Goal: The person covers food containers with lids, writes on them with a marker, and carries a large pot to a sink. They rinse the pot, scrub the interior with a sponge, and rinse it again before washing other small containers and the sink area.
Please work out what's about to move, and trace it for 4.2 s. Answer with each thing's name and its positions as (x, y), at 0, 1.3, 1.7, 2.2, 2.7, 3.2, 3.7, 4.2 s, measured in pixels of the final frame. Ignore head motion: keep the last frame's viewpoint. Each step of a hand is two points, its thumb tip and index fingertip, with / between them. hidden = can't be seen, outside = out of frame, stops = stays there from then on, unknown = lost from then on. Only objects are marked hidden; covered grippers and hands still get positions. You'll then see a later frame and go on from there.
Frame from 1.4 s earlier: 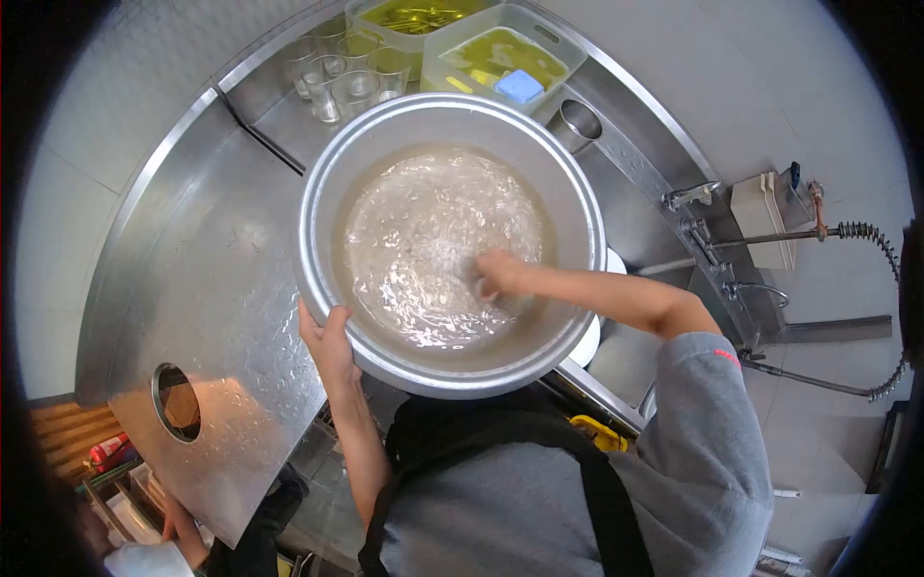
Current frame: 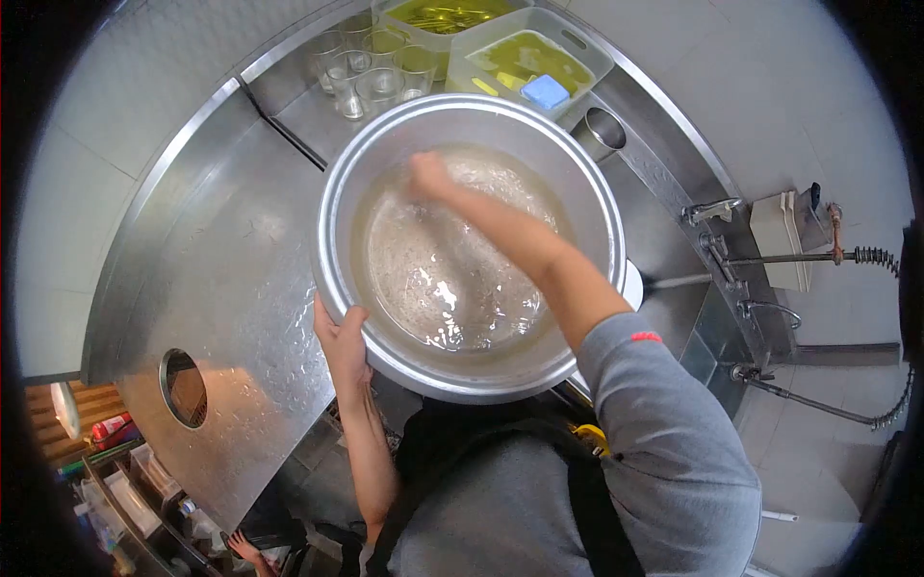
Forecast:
large metal pot: (471, 248) (466, 248) (467, 250) (471, 250) (480, 253) (500, 251) (601, 275) (671, 259)
small white scrubbing pad: hidden hidden hidden hidden hidden (600, 214) (653, 262) (659, 267)
left hand: (360, 310)/(344, 280) (362, 307)/(344, 278) (362, 305)/(345, 275) (363, 307)/(347, 277) (364, 303)/(341, 272) (358, 277)/(332, 247) (542, 255)/(507, 193) (721, 262)/(719, 215)
right hand: (418, 188)/(422, 184) (493, 299)/(499, 255) (505, 270)/(528, 236) (429, 214)/(444, 182) (431, 281)/(414, 257) (602, 215)/(606, 214) (659, 258)/(646, 257) (664, 270)/(652, 265)

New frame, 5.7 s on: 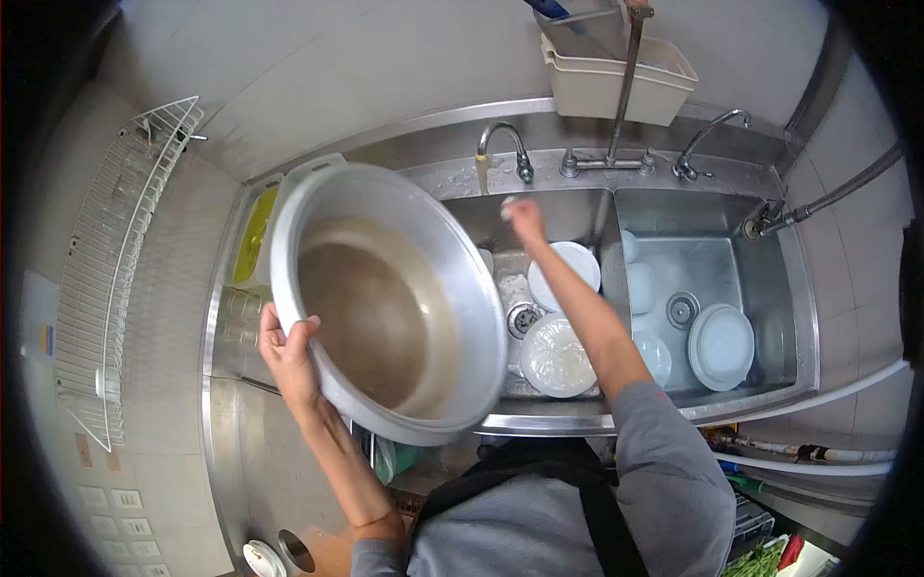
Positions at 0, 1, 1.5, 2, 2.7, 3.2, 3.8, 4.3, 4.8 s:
large metal pot: (387, 303) (476, 295) (457, 305) (466, 314) (454, 312) (380, 361) (341, 389) (305, 416) (295, 424)
small white scrubbing pad: (507, 208) (516, 249) hidden hidden hidden hidden hidden (348, 326) (317, 375)
left hand: (311, 318)/(297, 311) (407, 295)/(391, 293) (370, 323)/(355, 316) (376, 367)/(364, 355) (385, 362)/(373, 351) (310, 430)/(302, 417) (288, 451)/(279, 440) stops
right hand: (501, 208)/(505, 208) (512, 251)/(510, 238) (508, 233)/(529, 233) (493, 203)/(502, 182) (503, 186)/(520, 154) (418, 237)/(429, 223) (369, 271)/(377, 259) (343, 331)/(345, 317) (318, 377)/(313, 366)

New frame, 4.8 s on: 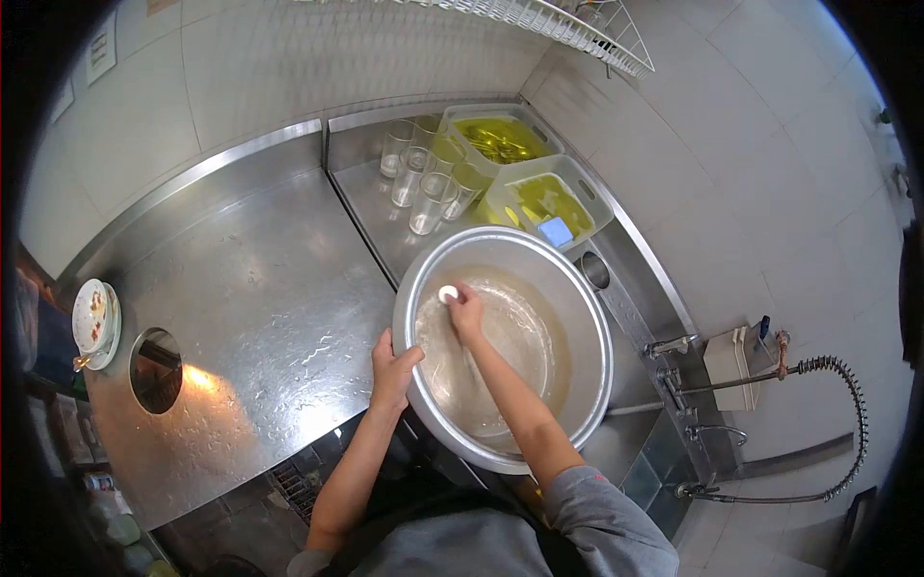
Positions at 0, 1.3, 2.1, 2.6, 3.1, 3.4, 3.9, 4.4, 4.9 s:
blue sponge: (556, 232) (556, 232) (552, 228) (553, 204) (446, 339) (452, 291) (491, 419) (449, 380) (404, 334)
small white scrubbing pad: (448, 294) (765, 344) hidden hidden hidden hidden hidden hidden hidden
right hand: (448, 298)/(454, 286) (762, 341)/(774, 344) (549, 248)/(553, 223) (547, 209)/(552, 207) (452, 367)/(446, 337) (455, 314)/(452, 306) (500, 429)/(503, 428) (499, 311)/(499, 310) (413, 324)/(408, 328)

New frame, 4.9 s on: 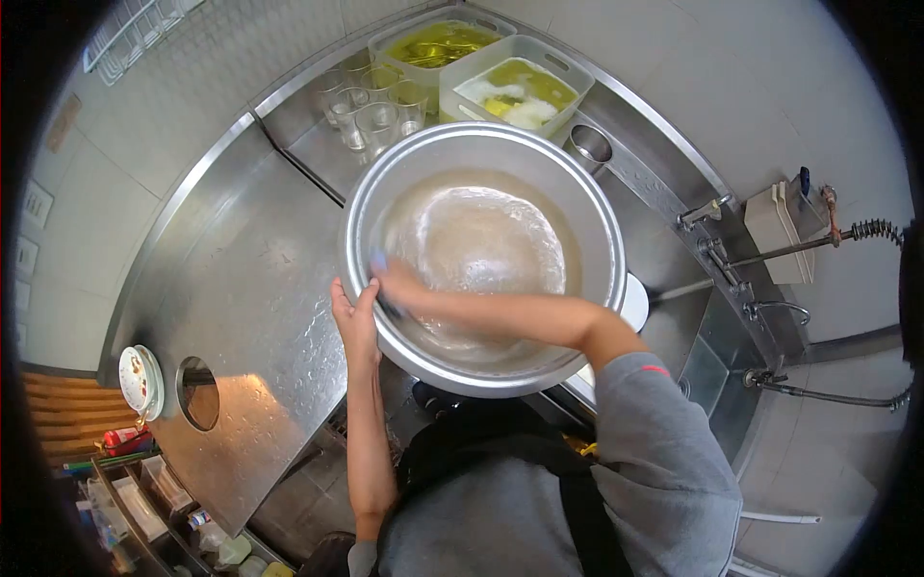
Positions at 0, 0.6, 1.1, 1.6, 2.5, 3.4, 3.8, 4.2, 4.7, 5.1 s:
large metal pot: (484, 260) (474, 258) stops
blue sponge: (383, 274) (570, 290) (396, 204) (484, 336) (419, 324) (466, 241) (481, 201) (471, 260) (526, 265) (406, 253)
right hand: (384, 262)/(388, 266) (584, 292)/(565, 285) (424, 201)/(401, 211) (499, 344)/(497, 340) (427, 324)/(423, 321) (462, 266)/(450, 243) (484, 221)/(477, 199) (485, 287)/(473, 249) (518, 289)/(520, 256) (407, 272)/(405, 262)

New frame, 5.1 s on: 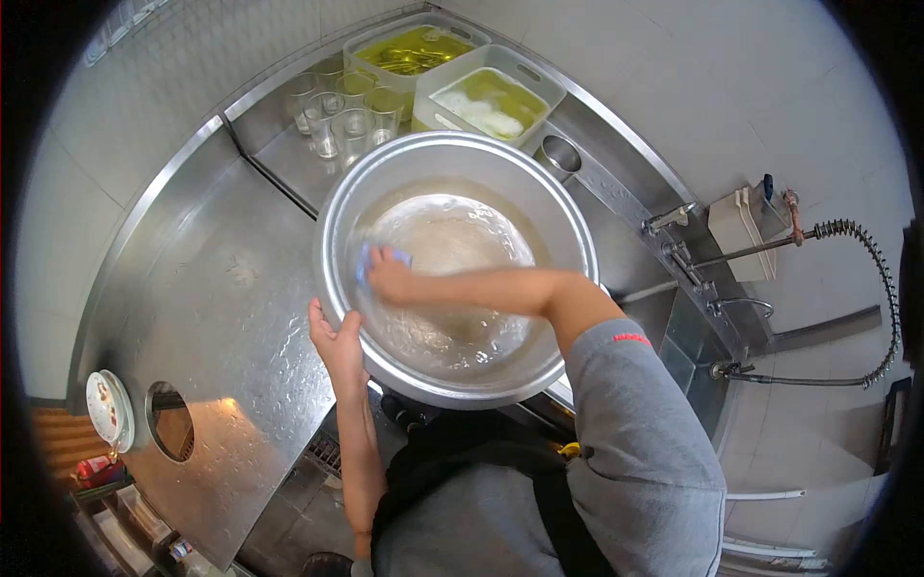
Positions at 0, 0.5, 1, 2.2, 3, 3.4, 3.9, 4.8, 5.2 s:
large metal pot: (456, 270) (456, 273) (460, 269) (550, 271) (631, 235) (618, 214) (689, 280) (684, 298) (683, 295)
blue sponge: (378, 265) (535, 316) (409, 339) (480, 81) stops
chrome faucet handle: (651, 226) (651, 226) (651, 226) (651, 226) (651, 226) (651, 226) (659, 230) (670, 232) (670, 232)
left hand: (355, 315)/(334, 289) (360, 309)/(336, 289) (341, 288)/(312, 281) (518, 264)/(486, 234) (756, 255)/(754, 256) (754, 296)/(754, 291) (690, 225)/(688, 227) (676, 255)/(673, 255) (675, 256)/(672, 256)
right hand: (385, 286)/(382, 275) (506, 334)/(502, 329) (440, 363)/(448, 367) (598, 247)/(588, 244) (573, 275)/(566, 268) (549, 258)/(537, 259) (670, 237)/(673, 229) (620, 246)/(619, 246) (585, 234)/(581, 230)

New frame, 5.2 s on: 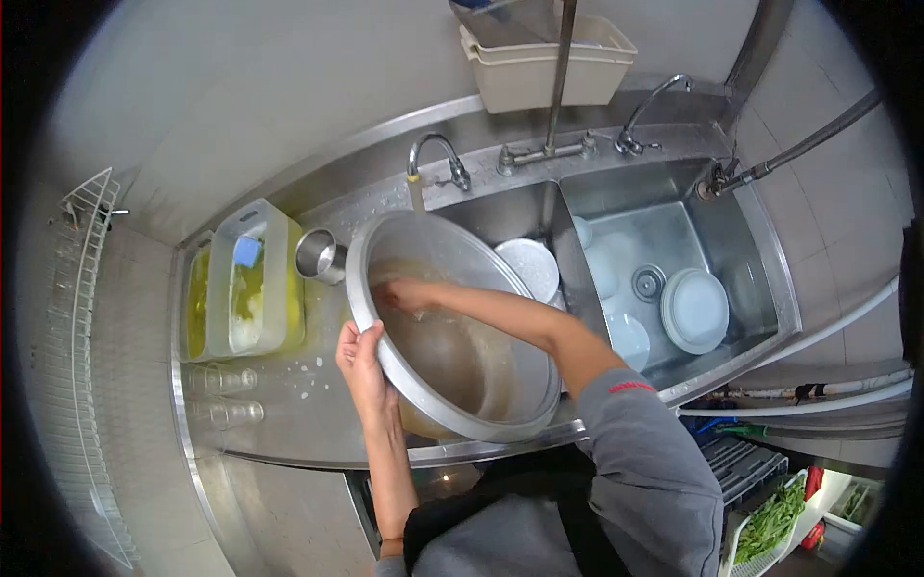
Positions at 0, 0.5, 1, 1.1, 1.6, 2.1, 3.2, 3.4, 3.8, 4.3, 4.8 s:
large metal pot: (452, 326) (444, 312) (439, 307) (448, 309) (426, 333) (475, 314) (362, 368) (349, 367) (361, 370) (419, 387) (383, 388)
left hand: (379, 323)/(372, 332) (384, 320)/(378, 330) (375, 315)/(371, 330) (386, 314)/(383, 329) (329, 345)/(330, 342) (393, 372)/(395, 370) (240, 379)/(235, 363) (240, 384)/(231, 373) (280, 468)/(259, 457) (392, 567)/(380, 559) outside
right hand: (393, 290)/(390, 288) (399, 369)/(389, 361) (453, 378)/(454, 383) (424, 384)/(421, 398) (510, 310)/(526, 279) (529, 221)/(526, 217) (493, 313)/(477, 319) (481, 333)/(463, 335) (473, 358)/(459, 354) (478, 392)/(476, 390) (455, 379)/(454, 368)

